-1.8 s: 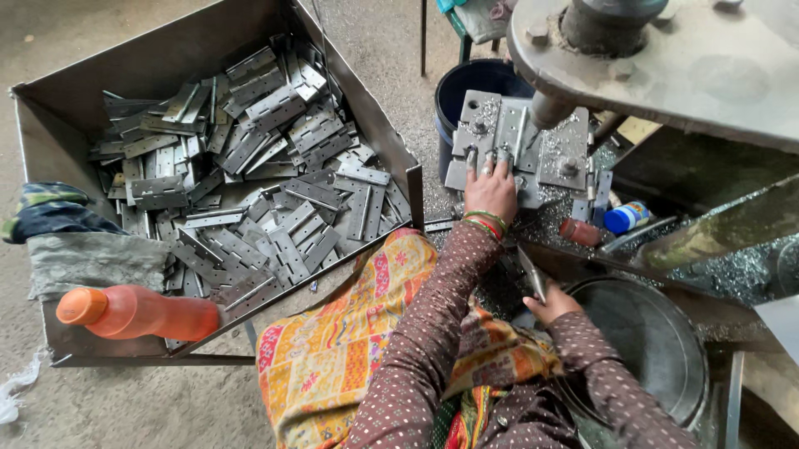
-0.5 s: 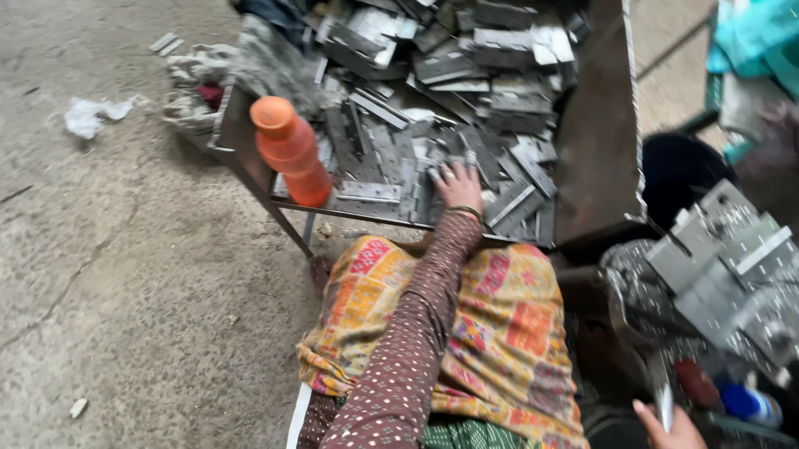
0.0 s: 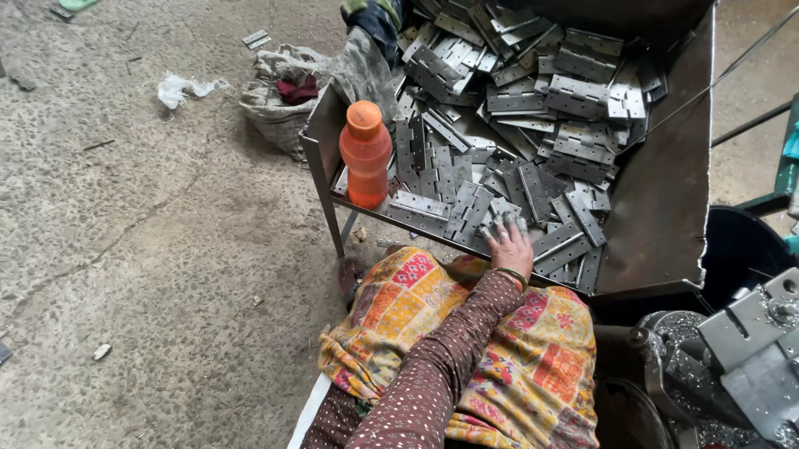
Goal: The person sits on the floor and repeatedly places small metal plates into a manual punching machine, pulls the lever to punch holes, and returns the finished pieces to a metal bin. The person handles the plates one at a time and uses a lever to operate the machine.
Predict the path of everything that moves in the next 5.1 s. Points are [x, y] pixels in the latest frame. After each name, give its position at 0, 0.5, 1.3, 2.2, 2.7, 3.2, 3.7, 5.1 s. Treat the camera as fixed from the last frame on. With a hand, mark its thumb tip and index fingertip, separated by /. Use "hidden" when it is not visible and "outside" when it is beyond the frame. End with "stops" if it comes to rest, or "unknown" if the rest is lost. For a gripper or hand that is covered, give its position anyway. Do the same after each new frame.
metal lever handle: hidden hidden [618, 424] [625, 436] [602, 435] [611, 435] [603, 429] [615, 425]
steel hinge plate: [502, 218] [508, 216] [726, 358] [726, 356] [737, 345] [759, 336] [763, 335] hidden
left hand: [526, 241]/[523, 219] [530, 225]/[525, 210] [683, 393]/[707, 380] [680, 374]/[682, 362] [684, 362]/[690, 350] [702, 355]/[704, 347] [700, 351]/[706, 342] [682, 396]/[692, 390]

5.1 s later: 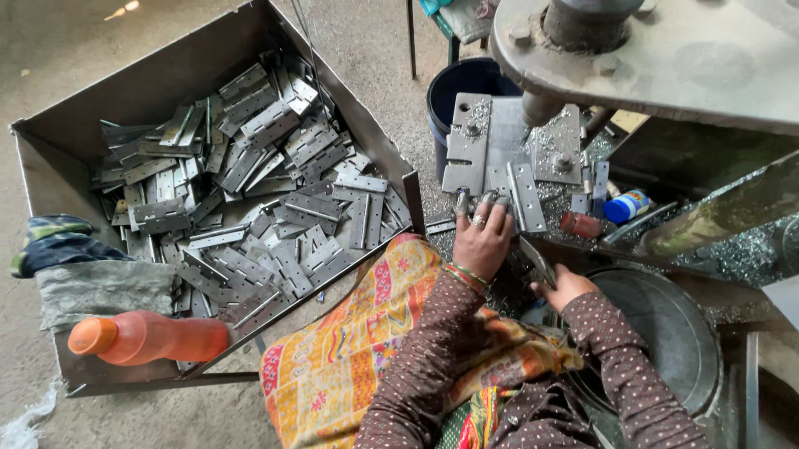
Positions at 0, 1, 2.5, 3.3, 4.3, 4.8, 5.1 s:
metal lever handle: [538, 262] [539, 264] [541, 259] [539, 269] [577, 263] [558, 262] [543, 263]
steel hinge plate: [516, 197] [511, 178] [511, 142] [512, 121] stops
steel hinge plate: hidden hidden hidden hidden [370, 202] [373, 186] [469, 151]
left hand: [508, 222]/[506, 213] [518, 206]/[501, 192] [505, 184]/[502, 174] [507, 163]/[504, 158] [379, 218]/[362, 200] [391, 209]/[359, 187] [477, 184]/[446, 155]
right hand: [531, 284]/[555, 278] [530, 284]/[554, 280] [529, 281]/[556, 275] [528, 285]/[552, 281] [573, 286]/[591, 283] [552, 283]/[570, 279] [537, 287]/[560, 282]

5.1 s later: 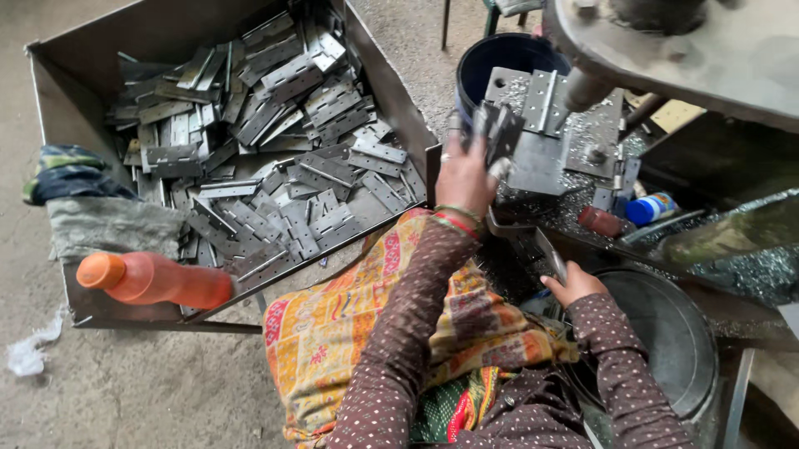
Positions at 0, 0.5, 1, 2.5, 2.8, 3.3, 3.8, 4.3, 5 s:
steel hinge plate: [497, 131] [535, 167] [541, 146] [540, 135] [546, 118] [546, 108] [544, 106] hidden hidden
steel hinge plate: hidden hidden hidden hidden hidden hidden hidden [545, 184] [511, 158]
left hand: [500, 167]/[473, 132] [548, 200]/[521, 183] [540, 182]/[530, 159] [527, 178]/[525, 171] [534, 161]/[533, 157] [535, 155]/[530, 154] [531, 155]/[528, 152] [533, 199]/[532, 188] [534, 189]/[496, 165]

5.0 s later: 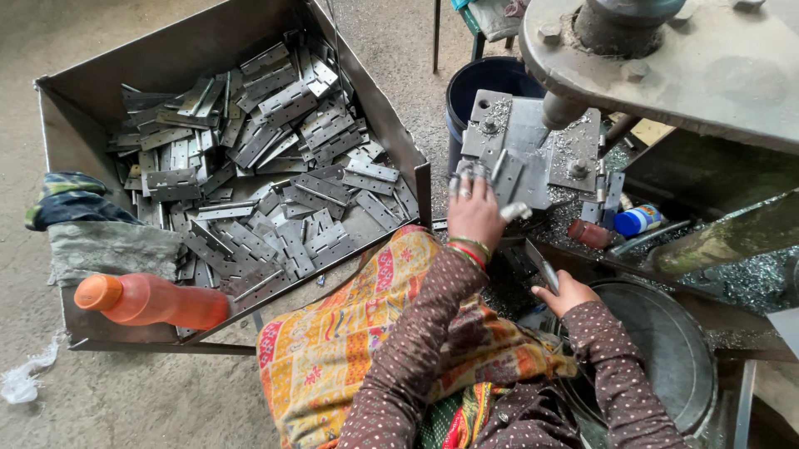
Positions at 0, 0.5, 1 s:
steel hinge plate: [499, 175] [527, 166] [527, 166]
left hand: [523, 204]/[485, 182] [527, 200]/[517, 182] [525, 196]/[517, 180]

